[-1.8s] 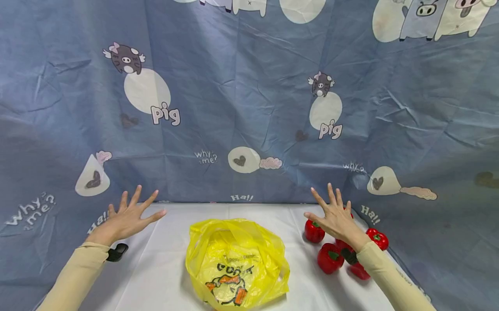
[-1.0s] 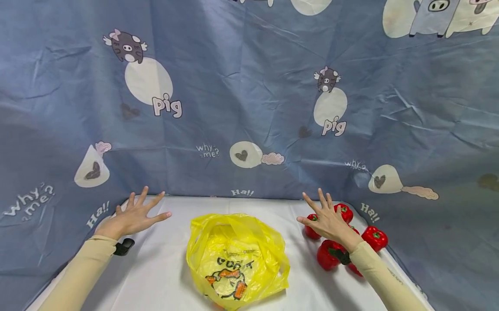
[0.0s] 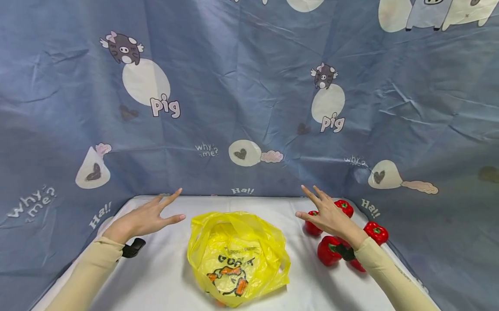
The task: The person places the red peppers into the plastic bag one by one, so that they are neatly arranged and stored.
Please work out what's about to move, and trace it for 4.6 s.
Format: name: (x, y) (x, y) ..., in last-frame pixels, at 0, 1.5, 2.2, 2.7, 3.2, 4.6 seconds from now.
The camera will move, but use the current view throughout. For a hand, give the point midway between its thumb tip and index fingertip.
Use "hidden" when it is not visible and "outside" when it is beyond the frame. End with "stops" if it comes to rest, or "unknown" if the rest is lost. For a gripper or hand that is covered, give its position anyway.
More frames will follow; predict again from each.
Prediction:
red bell pepper: (329, 251) (329, 251) (329, 251) (329, 251) (329, 250) (323, 237)
left hand: (177, 203) (206, 246) (198, 239) stops
right hand: (295, 201) (323, 227) (327, 243) (327, 248) (326, 248) (318, 234)

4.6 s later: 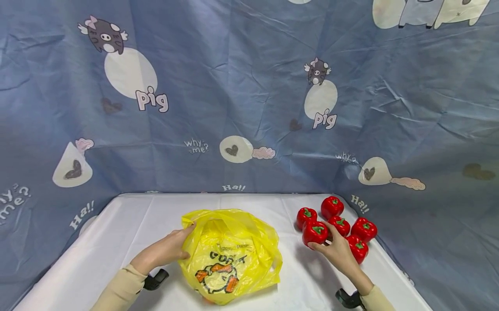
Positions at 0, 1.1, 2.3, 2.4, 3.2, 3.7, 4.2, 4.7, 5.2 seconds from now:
red bell pepper: (315, 234) (281, 219) (237, 218) (234, 219) (218, 228) (216, 232) stops
right hand: (310, 231) (276, 218) (231, 218) (228, 219) (213, 227) (211, 231) (211, 232) (213, 231) (220, 232)

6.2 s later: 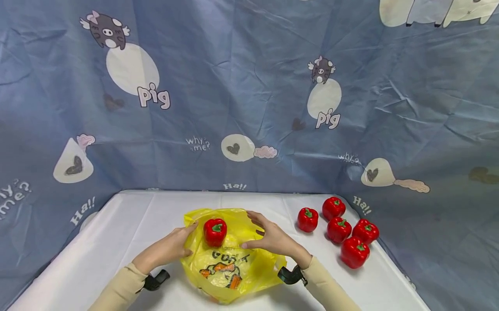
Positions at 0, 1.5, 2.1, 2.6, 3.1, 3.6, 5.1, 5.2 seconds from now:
right hand: (239, 227) (284, 216) (298, 205) (300, 204) (303, 204) (305, 204) (304, 216) (304, 217)

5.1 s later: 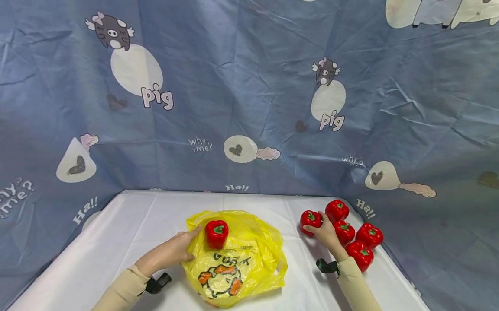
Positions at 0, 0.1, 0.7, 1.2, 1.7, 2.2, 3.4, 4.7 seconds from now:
red bell pepper: (311, 222) (311, 222) (310, 223) (310, 222) (309, 223) (308, 223) (301, 220) (292, 220)
right hand: (307, 219) (307, 220) (306, 222) (305, 221) (305, 222) (304, 222) (297, 218) (288, 219)

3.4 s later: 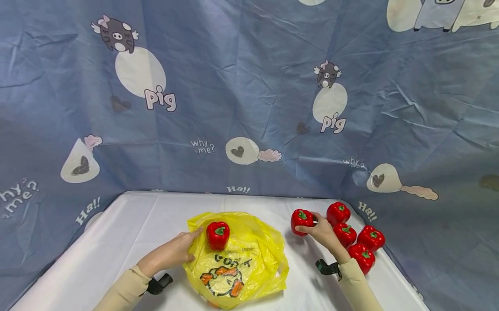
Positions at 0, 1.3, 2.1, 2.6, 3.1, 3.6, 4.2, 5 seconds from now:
red bell pepper: (302, 222) (293, 222) (288, 223) (270, 229) (245, 232) (232, 236) (228, 247) (220, 254)
right hand: (298, 220) (289, 221) (283, 221) (264, 227) (240, 230) (227, 234) (223, 244) (215, 253)

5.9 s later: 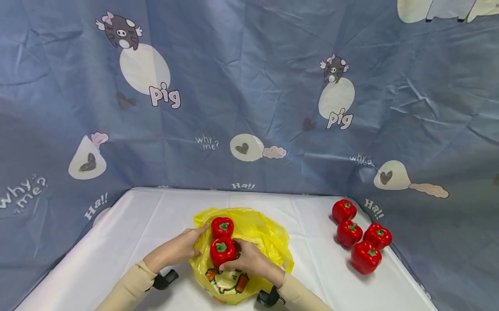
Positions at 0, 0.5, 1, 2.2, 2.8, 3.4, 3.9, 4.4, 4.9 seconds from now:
right hand: (217, 253) (226, 242) (228, 244) (265, 248) (293, 245) (315, 239) (339, 235) (364, 234) (375, 235)

